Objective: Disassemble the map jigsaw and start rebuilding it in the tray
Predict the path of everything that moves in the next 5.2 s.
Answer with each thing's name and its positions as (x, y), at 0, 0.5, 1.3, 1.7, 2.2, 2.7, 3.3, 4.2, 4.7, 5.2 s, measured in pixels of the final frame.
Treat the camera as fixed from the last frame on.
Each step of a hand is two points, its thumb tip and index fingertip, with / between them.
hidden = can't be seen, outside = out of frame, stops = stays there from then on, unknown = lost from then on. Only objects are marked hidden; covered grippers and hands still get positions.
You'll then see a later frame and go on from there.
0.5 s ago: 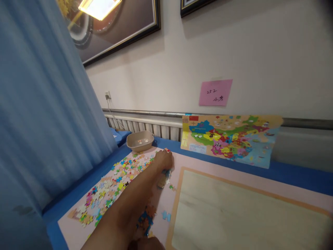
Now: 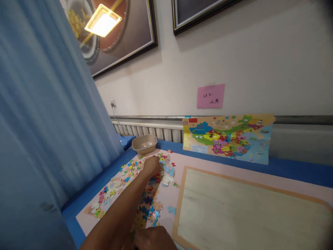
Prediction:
pile of colorful jigsaw pieces: (130, 183) (136, 182) (137, 187) stops
left hand: (158, 164)/(159, 162) (157, 203)/(158, 209) (133, 222)/(137, 209) (144, 206)/(141, 189) (162, 223)/(161, 199) (132, 211)/(136, 196) (146, 221)/(152, 210) (130, 234)/(135, 241) (126, 222)/(130, 225) (124, 220)/(127, 227)
right hand: outside/(136, 248) outside unknown

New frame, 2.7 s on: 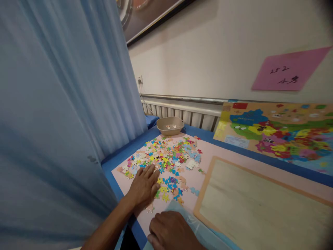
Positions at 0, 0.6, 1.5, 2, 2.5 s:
left hand: (156, 181)/(159, 170) (169, 192)/(175, 185) (155, 198)/(160, 204) (152, 188)/(154, 191) (150, 186)/(152, 192)
right hand: (148, 241)/(154, 233) outside/(148, 236) (138, 243)/(147, 246) (137, 238)/(149, 245) (137, 237)/(149, 246)

